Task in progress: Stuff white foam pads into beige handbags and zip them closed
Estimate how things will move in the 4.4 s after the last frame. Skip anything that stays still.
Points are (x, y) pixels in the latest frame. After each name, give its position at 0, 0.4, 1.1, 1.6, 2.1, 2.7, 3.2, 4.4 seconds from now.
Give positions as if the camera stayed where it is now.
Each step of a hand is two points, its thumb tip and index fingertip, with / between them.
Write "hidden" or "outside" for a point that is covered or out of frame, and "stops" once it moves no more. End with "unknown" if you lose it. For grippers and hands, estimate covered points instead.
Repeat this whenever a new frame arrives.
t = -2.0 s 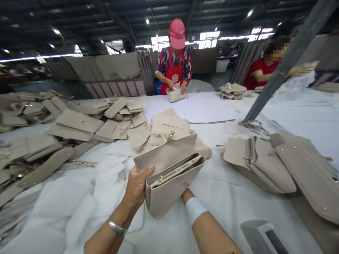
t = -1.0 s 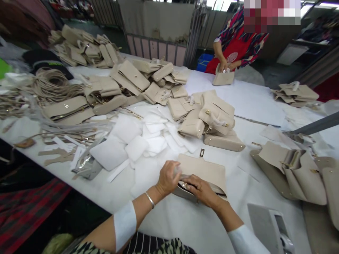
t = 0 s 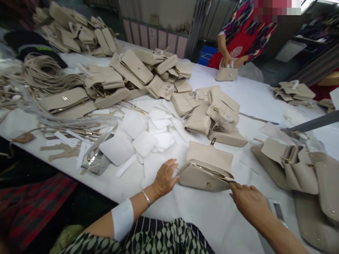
beige handbag with gold clasp: (207, 171) (210, 165) (210, 165) (210, 165) (214, 165) (206, 167) (195, 178) (201, 177)
white foam pad: (156, 168) (159, 185) (174, 176) (193, 206) (233, 162) (234, 166) (215, 178) (197, 185)
left hand: (177, 177)/(178, 165) (154, 179)/(153, 175) (176, 198)/(173, 162) (189, 221)/(193, 192) (210, 171)/(207, 154) (195, 163)/(195, 166) (184, 182)/(189, 185) (178, 179)/(186, 180)
right hand: (234, 189)/(228, 184) (186, 185)/(183, 176) (184, 175)/(181, 174) (199, 193)/(202, 200) (234, 165)/(238, 163) (237, 167)/(235, 164) (222, 178)/(223, 172) (207, 191)/(202, 185)

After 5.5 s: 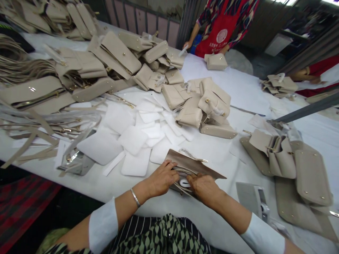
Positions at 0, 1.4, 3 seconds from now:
beige handbag with gold clasp: (191, 173) (189, 185) (187, 182)
white foam pad: (185, 183) (188, 195) (183, 180)
left hand: (172, 179)/(176, 181) (189, 193)/(191, 187) (168, 180)/(170, 179)
right hand: (193, 183)/(189, 182) (196, 197)/(188, 186) (180, 189)/(182, 189)

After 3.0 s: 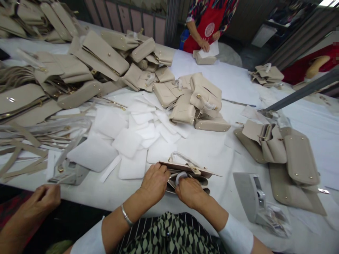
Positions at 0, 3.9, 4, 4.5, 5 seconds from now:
beige handbag with gold clasp: (184, 179) (187, 178) (186, 176) (186, 172) (188, 166)
left hand: (166, 179)/(168, 178) (165, 174)/(171, 169) (167, 176)/(173, 171) (169, 168)/(169, 170) (195, 180)/(194, 180)
right hand: (178, 186)/(181, 186) (170, 176)/(167, 177) (169, 177)/(168, 178) (188, 184)/(183, 177) (206, 183)/(204, 179)

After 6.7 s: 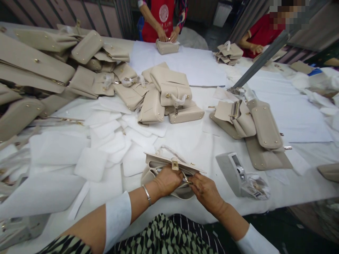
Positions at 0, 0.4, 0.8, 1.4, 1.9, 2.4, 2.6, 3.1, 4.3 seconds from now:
beige handbag with gold clasp: (171, 175) (170, 168) (171, 170) (174, 170) (176, 169) (171, 170) (171, 168) (169, 170) (170, 173)
left hand: (180, 178)/(180, 179) (187, 186)/(188, 181) (192, 186)/(191, 185) (177, 175)/(177, 174) (163, 167)/(162, 169) (155, 184)/(153, 177) (159, 181)/(152, 178) (153, 179)/(150, 180) (155, 187)/(154, 189)
right hand: (192, 183)/(188, 184) (193, 184)/(194, 185) (200, 189)/(195, 185) (192, 185)/(195, 189) (192, 185)/(194, 189) (180, 184)/(177, 178) (169, 183)/(170, 181) (170, 182)/(172, 181) (171, 188)/(173, 186)

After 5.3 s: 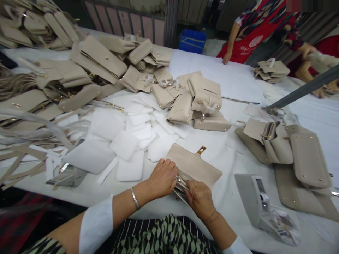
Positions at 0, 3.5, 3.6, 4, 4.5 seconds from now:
beige handbag with gold clasp: (191, 173) hidden hidden (297, 162) (297, 162)
beige handbag with gold clasp: hidden (240, 100) (234, 122) (187, 188) (182, 188)
right hand: (187, 189)/(186, 186) (241, 78)/(236, 81) (236, 99)/(230, 103) (182, 162)/(184, 163) (175, 173)/(169, 173)

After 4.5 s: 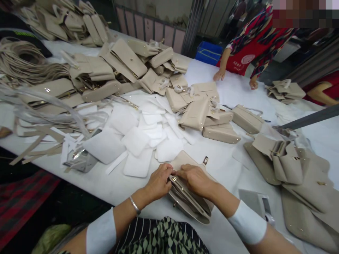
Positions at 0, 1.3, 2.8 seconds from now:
beige handbag with gold clasp: (190, 192) (191, 182) (199, 196)
left hand: (169, 181)/(176, 174) (171, 181)/(172, 174) (189, 184)/(193, 169)
right hand: (185, 176)/(178, 175) (213, 196)/(215, 192) (192, 177)/(188, 178)

